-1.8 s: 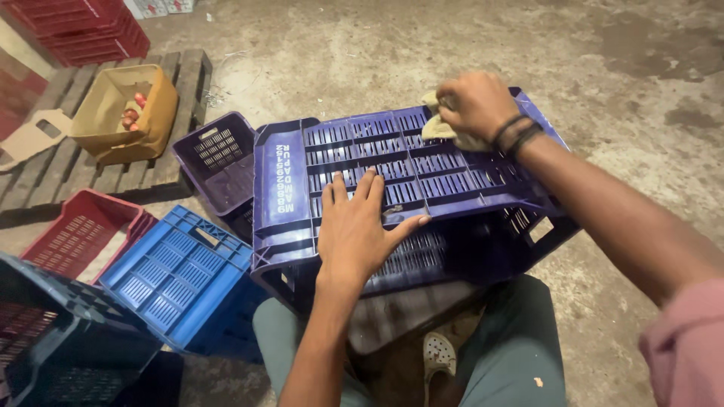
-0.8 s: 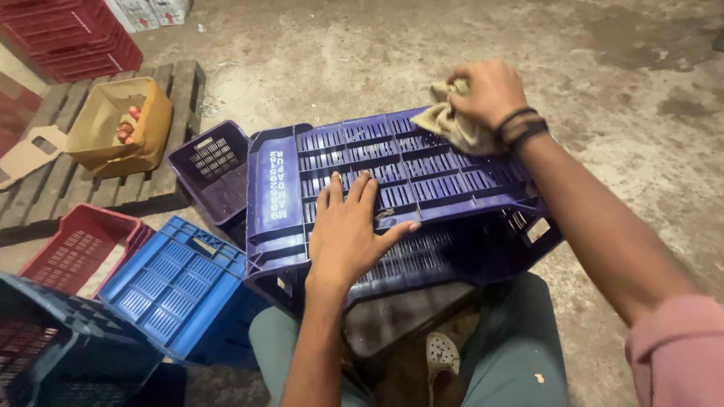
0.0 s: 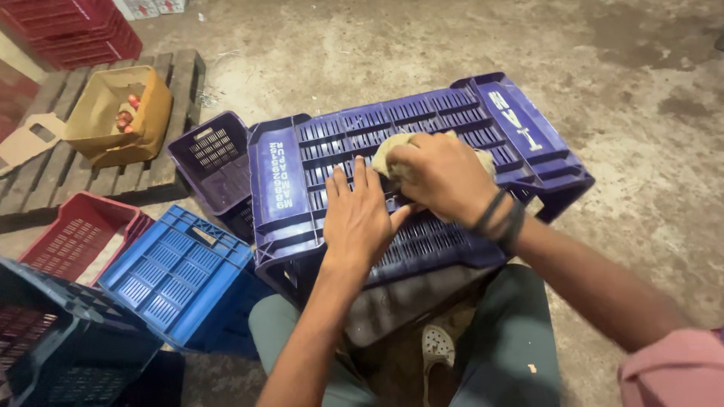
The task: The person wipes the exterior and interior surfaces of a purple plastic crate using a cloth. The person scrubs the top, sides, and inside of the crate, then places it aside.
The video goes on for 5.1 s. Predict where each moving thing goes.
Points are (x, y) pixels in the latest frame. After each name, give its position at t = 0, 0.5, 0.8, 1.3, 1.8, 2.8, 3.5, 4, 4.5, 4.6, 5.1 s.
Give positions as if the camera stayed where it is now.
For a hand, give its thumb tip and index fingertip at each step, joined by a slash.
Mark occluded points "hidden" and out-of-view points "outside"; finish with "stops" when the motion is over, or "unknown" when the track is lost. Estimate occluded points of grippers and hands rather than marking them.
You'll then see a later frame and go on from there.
large purple plastic crate with white lettering: (413, 183) (408, 187) (401, 186) (404, 185) (399, 190) (399, 186) (409, 190) (416, 191) (409, 191) (409, 190) (399, 189)
pale yellow cloth: (413, 161) (405, 165) (355, 98) (391, 178) (463, 125) (415, 123) (355, 180) (316, 129) (314, 192) (296, 190) (247, 151)
left hand: (414, 208)/(365, 164) (346, 189)/(317, 165) (349, 212)/(322, 179) (314, 193)/(289, 172) (328, 190)/(301, 172) (312, 186)/(294, 171) (281, 177)/(267, 165) (270, 176)/(263, 169) (227, 183)/(251, 168) (213, 191)/(244, 167) (214, 195)/(228, 168)
right hand: (403, 183)/(394, 163) (417, 188)/(402, 165) (354, 98)/(354, 96) (409, 199)/(392, 185) (463, 119)/(459, 98) (416, 120)/(412, 100) (347, 225)/(323, 210) (302, 122)/(298, 101) (328, 222)/(309, 209) (305, 227)/(282, 213) (256, 150)/(247, 138)

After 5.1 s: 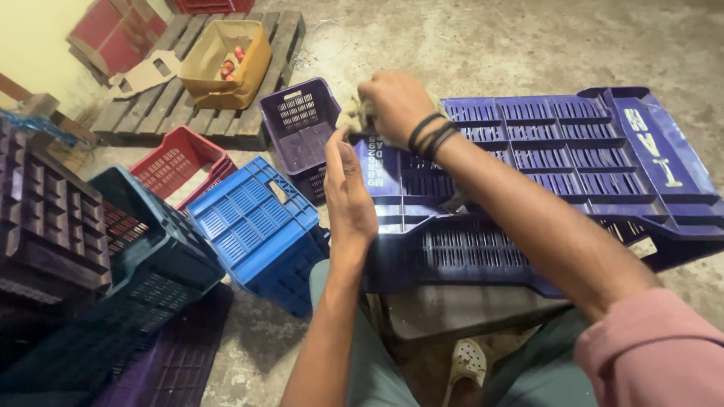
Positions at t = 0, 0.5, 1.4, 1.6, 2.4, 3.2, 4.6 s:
large purple plastic crate with white lettering: (520, 190) (533, 194) (508, 201) (523, 200) (526, 196) (534, 194) (523, 201)
pale yellow cloth: (360, 115) (384, 131) (580, 126) (557, 120) (692, 155) (417, 165) (381, 117)
left hand: (340, 147)/(347, 126) (359, 140)/(351, 124) (382, 147)/(364, 138) (384, 147)/(367, 140) (393, 146)/(381, 141) (368, 142)/(377, 135) (390, 152)/(366, 131)
right hand: (369, 117)/(364, 102) (386, 163)/(391, 138) (556, 115)/(570, 91) (511, 106)/(511, 102) (688, 186)/(697, 162) (409, 205)/(409, 164) (420, 122)/(409, 113)

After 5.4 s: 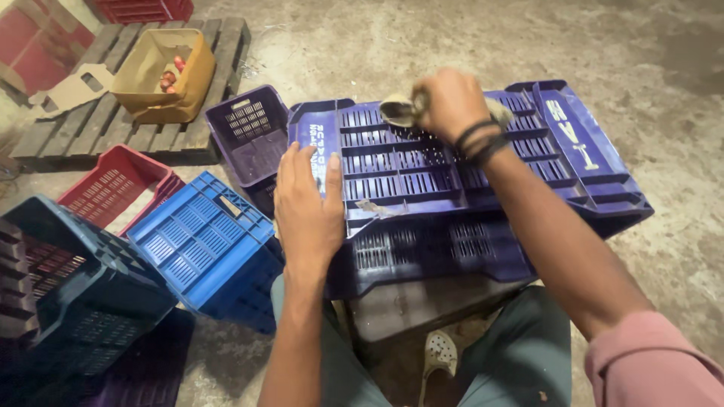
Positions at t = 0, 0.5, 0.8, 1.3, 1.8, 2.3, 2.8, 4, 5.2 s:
pale yellow cloth: (421, 110) (399, 108) (558, 108) (475, 111) (431, 117) (604, 140) (500, 80) (363, 179) (447, 164)
left hand: (334, 159)/(313, 150) (335, 162)/(315, 153) (331, 166)/(313, 155) (339, 169)/(318, 157) (334, 166)/(319, 159) (344, 163)/(311, 145) (327, 156)/(308, 149) (260, 174)/(243, 142) (294, 159)/(305, 154)
right hand: (416, 114)/(412, 92) (413, 116)/(399, 98) (549, 106)/(562, 81) (473, 116)/(470, 97) (451, 137)/(439, 110) (627, 152)/(623, 133) (485, 88)/(482, 68) (353, 219)/(335, 207) (459, 196)/(454, 170)

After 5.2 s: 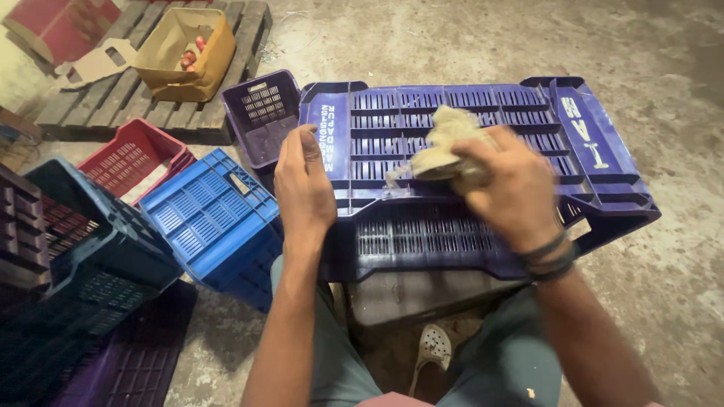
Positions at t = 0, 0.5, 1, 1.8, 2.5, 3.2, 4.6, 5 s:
large purple plastic crate with white lettering: (466, 179) (464, 173) (474, 178) (500, 177) (446, 186) (471, 144) (463, 147) (456, 142)
pale yellow cloth: (452, 149) (459, 115) (338, 105) (718, 212) (599, 330) (560, 253) (569, 133) (559, 161)
left hand: (304, 132)/(315, 131) (310, 132)/(315, 124) (314, 143)/(285, 109) (444, 270)/(435, 224) (641, 257)/(609, 246) (532, 121)/(528, 126) (516, 70)/(465, 83) (508, 73)/(467, 72)
right hand: (462, 182)/(459, 155) (443, 115)/(441, 99) (309, 129)/(306, 120) (715, 224)/outside (627, 298)/(609, 282) (551, 252)/(592, 238) (557, 173)/(572, 146) (546, 187)/(556, 166)

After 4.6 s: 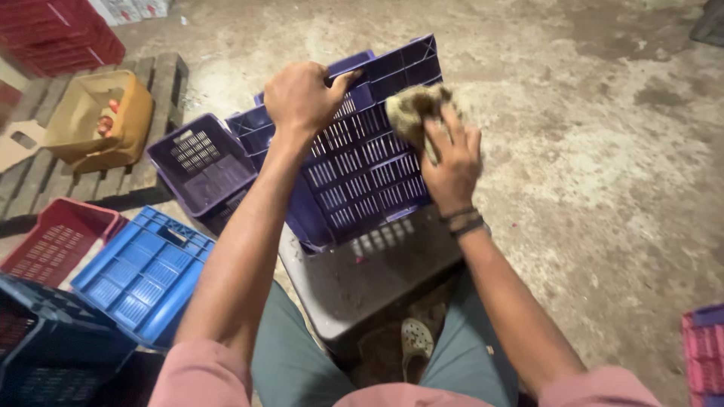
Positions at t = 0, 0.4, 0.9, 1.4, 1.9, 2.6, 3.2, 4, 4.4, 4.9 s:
large purple plastic crate with white lettering: (345, 147) (338, 144) (338, 147) (341, 143) (334, 154) (341, 150) (331, 159) (331, 155) (334, 153) (338, 158)
pale yellow cloth: (421, 113) (424, 138) (426, 164) (421, 90) (414, 206) (391, 172) (378, 103) (384, 146) (380, 141) (391, 191)
left hand: (357, 72)/(322, 92) (351, 75)/(321, 82) (344, 76)/(314, 88) (356, 80)/(320, 102) (363, 86)/(321, 100) (366, 82)/(330, 103) (351, 97)/(327, 106) (354, 110)/(317, 129) (352, 106)/(320, 128) (360, 103)/(321, 119)
right hand: (425, 149)/(426, 123) (424, 163)/(422, 144) (432, 187)/(428, 155) (429, 97)/(436, 64) (415, 226)/(415, 202) (383, 200)/(384, 178) (386, 105)/(385, 76) (399, 119)/(420, 97) (360, 175)/(367, 145) (382, 210)/(374, 201)

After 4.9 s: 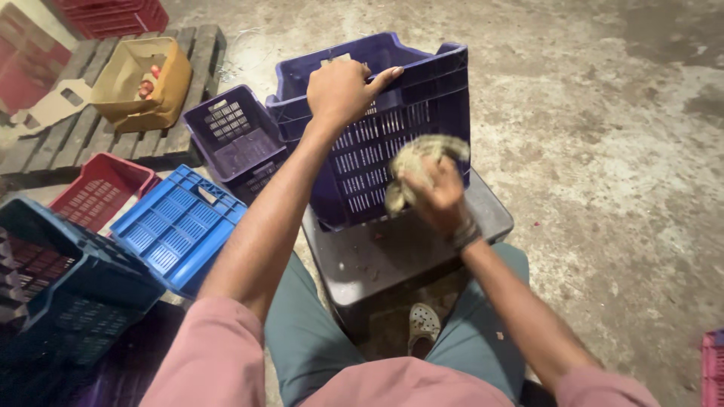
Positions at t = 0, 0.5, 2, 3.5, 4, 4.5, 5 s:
pale yellow cloth: (421, 167) (419, 169) (402, 119) (414, 110) (420, 143) (393, 181) (330, 99)
left hand: (404, 74)/(363, 88) (402, 66)/(367, 82) (350, 81)/(331, 97) (330, 89)/(310, 101) (326, 98)/(308, 110) (319, 96)/(300, 114) (322, 69)/(312, 86)
right hand: (409, 185)/(404, 174) (397, 186)/(389, 175) (370, 132)/(396, 93) (422, 115)/(409, 96) (409, 136)/(413, 124) (374, 202)/(373, 185) (315, 119)/(309, 85)

